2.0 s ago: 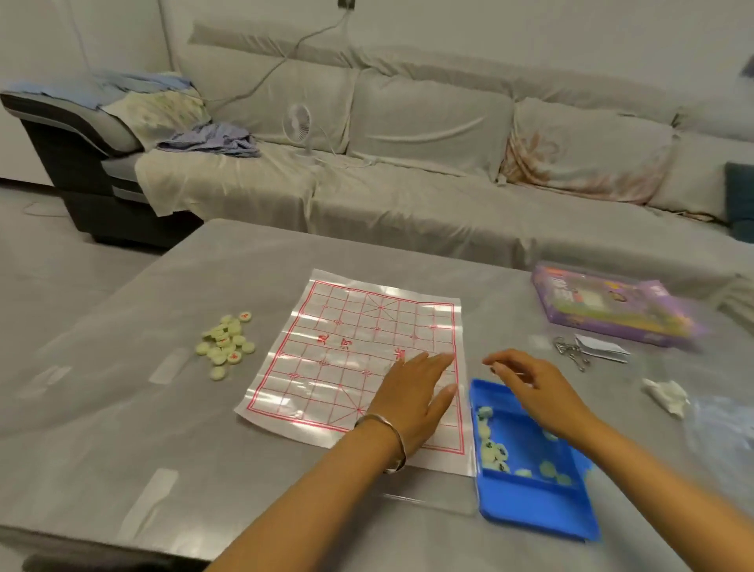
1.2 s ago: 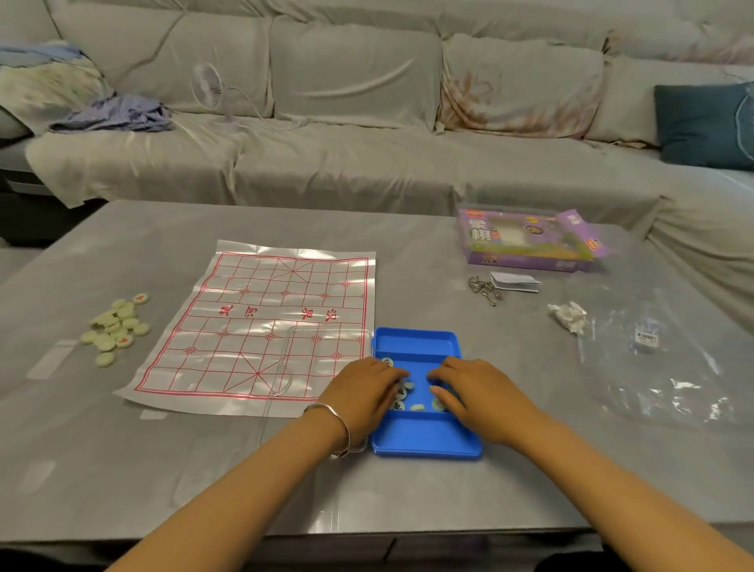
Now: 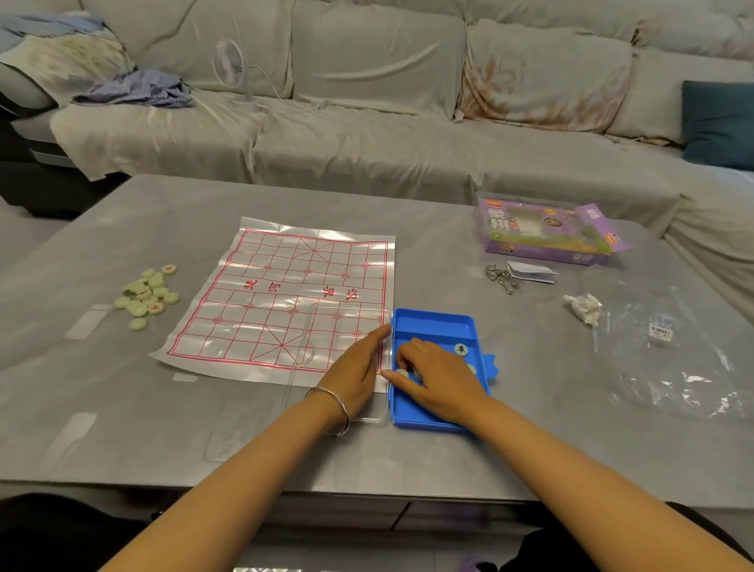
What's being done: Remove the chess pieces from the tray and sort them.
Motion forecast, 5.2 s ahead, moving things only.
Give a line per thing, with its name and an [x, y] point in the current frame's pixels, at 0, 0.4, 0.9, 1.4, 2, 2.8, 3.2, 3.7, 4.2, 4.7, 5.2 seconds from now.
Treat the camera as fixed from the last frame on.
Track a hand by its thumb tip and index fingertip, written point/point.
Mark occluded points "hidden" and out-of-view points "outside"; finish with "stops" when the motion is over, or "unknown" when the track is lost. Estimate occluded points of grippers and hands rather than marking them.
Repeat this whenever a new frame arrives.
handful of pale green chess pieces: [409, 374] [405, 375] [491, 346] [493, 352] [498, 356] [506, 343] [433, 327] [291, 298] [166, 273] [153, 280] hidden
small handful of pale green chess pieces: [461, 377] [461, 377] [461, 377] [475, 377] hidden hidden [346, 314] [152, 278] hidden hidden hidden
left hand: [381, 350]/[389, 321] [389, 342]/[391, 319] [476, 377]/[467, 342] [497, 393]/[473, 368] [494, 382]/[457, 388] [495, 368]/[463, 379] [343, 291]/[346, 303] [144, 261]/[155, 280] [128, 273]/[124, 258] [136, 287]/[125, 264] [276, 290]/[270, 260]
right hand: [382, 370]/[405, 371] [400, 361]/[418, 378] [487, 301]/[487, 328] [493, 308]/[487, 336] [494, 308]/[490, 340] [505, 298]/[502, 325] [422, 302]/[424, 309] [210, 254]/[209, 266] [168, 247]/[160, 246] [152, 238]/[152, 247] [357, 254]/[347, 256]

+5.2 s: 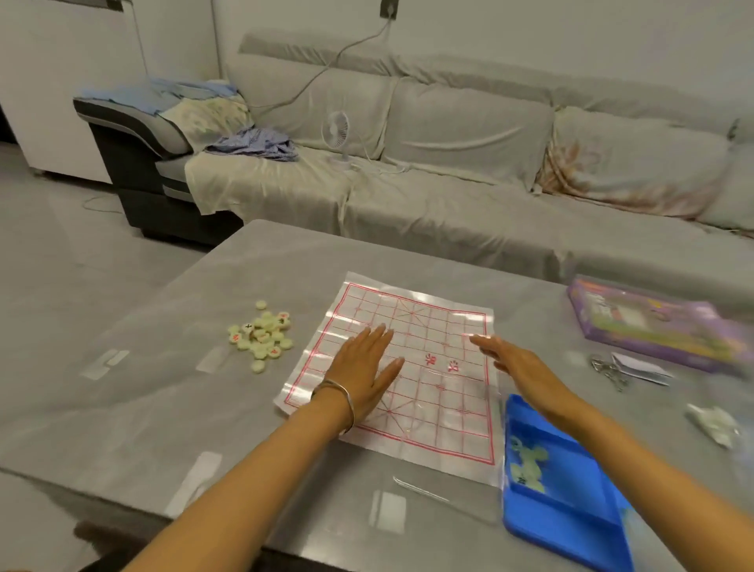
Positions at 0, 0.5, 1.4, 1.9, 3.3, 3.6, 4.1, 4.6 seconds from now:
handful of pale green chess pieces: [528, 466] [528, 466] [534, 479] [533, 479] hidden [613, 446] [653, 458] [657, 464]
left hand: [400, 357]/[391, 324] [518, 443]/[517, 408] [509, 432]/[512, 404] [508, 433]/[512, 405] [550, 490]/[532, 467] [550, 482]/[541, 472] [593, 485]/[584, 462] [628, 529]/[596, 496]
right hand: [487, 335]/[467, 332] [552, 450]/[531, 434] [512, 484]/[517, 468] [513, 487]/[516, 466] [565, 406]/[587, 456] [601, 402]/[608, 433] [630, 419]/[646, 439] [635, 427]/[651, 446]

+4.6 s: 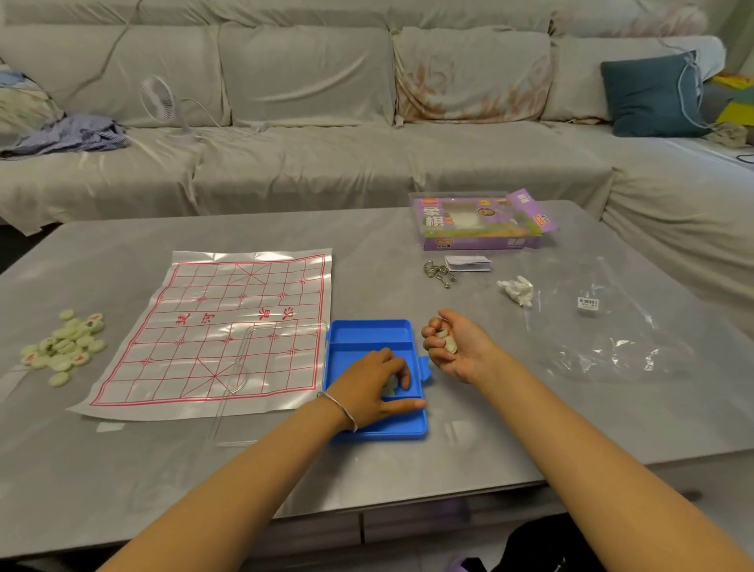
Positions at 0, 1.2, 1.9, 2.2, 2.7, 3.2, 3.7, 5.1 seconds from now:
blue plastic tray with clear lid: [375, 377] [375, 377] [375, 377] [375, 377] [375, 377] [375, 377] [367, 385] [358, 397]
handful of pale green chess pieces: [447, 340] [321, 359] [95, 318] [71, 324] hidden hidden hidden hidden
left hand: [425, 401]/[406, 384] [225, 328]/[228, 341] [11, 368]/[17, 331] [53, 352]/[49, 325] [83, 320]/[81, 293] [317, 398]/[313, 336] [326, 424]/[322, 345] [339, 390]/[343, 384]
right hand: [435, 314]/[437, 326] [302, 343]/[302, 357] [92, 303]/[85, 310] [103, 286]/[95, 305] [162, 253]/[141, 279] [349, 335]/[331, 345] [330, 387]/[325, 376] [358, 401]/[358, 398]

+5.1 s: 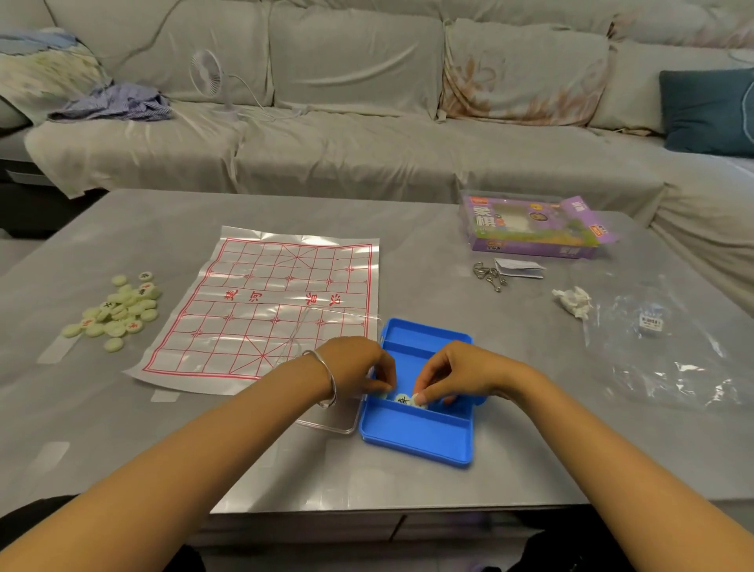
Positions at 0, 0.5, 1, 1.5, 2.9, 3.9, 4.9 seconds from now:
round pale green chess piece: hidden hidden [404, 404] [407, 402] [409, 376] [90, 345] hidden
round chess piece with red character: [419, 401] [427, 406] [452, 411] [455, 415] [439, 382] [130, 326] hidden
left hand: [394, 385]/[396, 380] [412, 385]/[412, 377] [410, 402]/[405, 395] [413, 397]/[411, 393] [414, 376]/[413, 370] [89, 332]/[78, 334] [126, 300]/[128, 277]
right hand: [414, 399]/[412, 395] [425, 410]/[419, 404] [447, 408]/[441, 400] [448, 415]/[445, 408] [437, 386]/[437, 376] [126, 324]/[138, 320] [162, 288]/[160, 275]

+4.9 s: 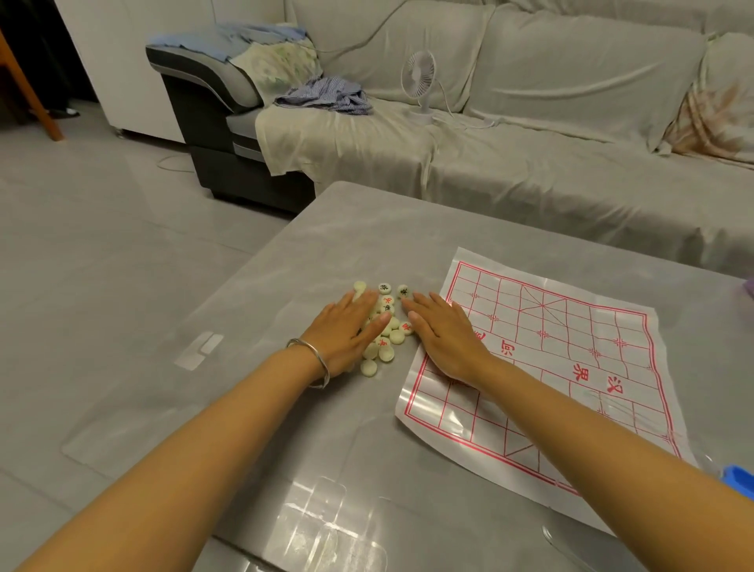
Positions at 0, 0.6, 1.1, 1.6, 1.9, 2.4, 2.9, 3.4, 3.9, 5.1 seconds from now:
blue plastic tray with clear lid: [741, 481] [741, 481] outside outside outside outside outside outside outside outside
round chess piece with black character: outside outside outside outside outside outside [669, 445] [382, 370] [384, 376] [384, 376]
left hand: [384, 320]/[378, 289] [535, 391]/[516, 343] outside/[742, 489] outside/[734, 488] outside/[733, 489] outside/[733, 489] [537, 395]/[513, 366] [342, 362]/[339, 328] [544, 413]/[536, 393] outside
right hand: [414, 312]/[404, 293] [611, 348]/[580, 335] outside outside outside outside [664, 432]/[644, 424] [377, 357]/[384, 357] [603, 420]/[599, 401] outside

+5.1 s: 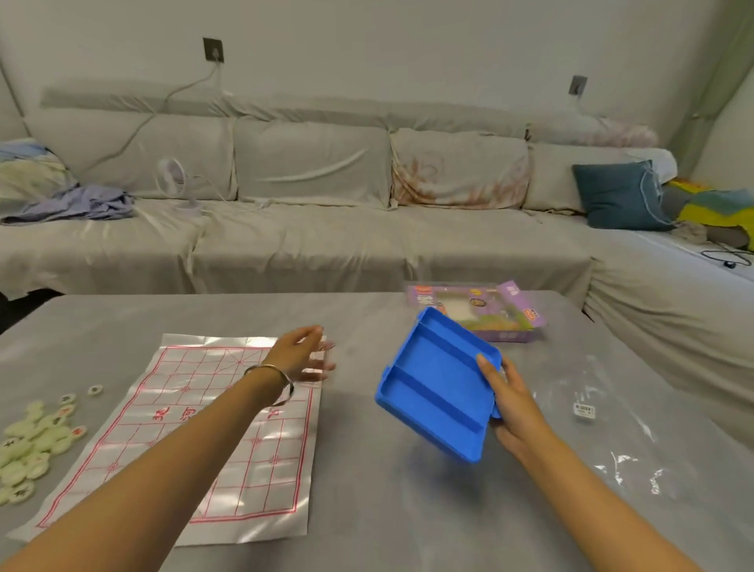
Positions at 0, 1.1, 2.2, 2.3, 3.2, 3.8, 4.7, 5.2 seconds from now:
blue plastic tray with clear lid: [439, 383] [460, 309] [439, 325] [439, 325] hidden hidden hidden hidden
plastic chessboard sheet with red grid: [212, 421] [212, 421] [291, 462] [280, 460] [263, 447] stops
round chess piece with black character: [18, 495] [18, 495] [18, 495] [18, 495] [18, 495] [32, 503] [47, 508] [47, 508]
round chess piece with black character: hidden hidden hidden hidden hidden [41, 465] [54, 466] [52, 477]
round pale green chess piece: hidden hidden hidden hidden hidden outside [2, 485] [12, 488]
left hand: [323, 328]/[326, 328] [407, 322]/[385, 316] [210, 534]/[226, 457] [200, 531]/[212, 453] outside/[9, 462] outside [5, 483]/[14, 471] [25, 474]/[15, 483]
right hand: [476, 356]/[477, 348] [483, 309]/[505, 300] [307, 478]/[313, 428] [289, 478]/[301, 424] [25, 495]/[32, 450] outside/[3, 500] [41, 476]/[55, 456] [51, 454]/[52, 448]

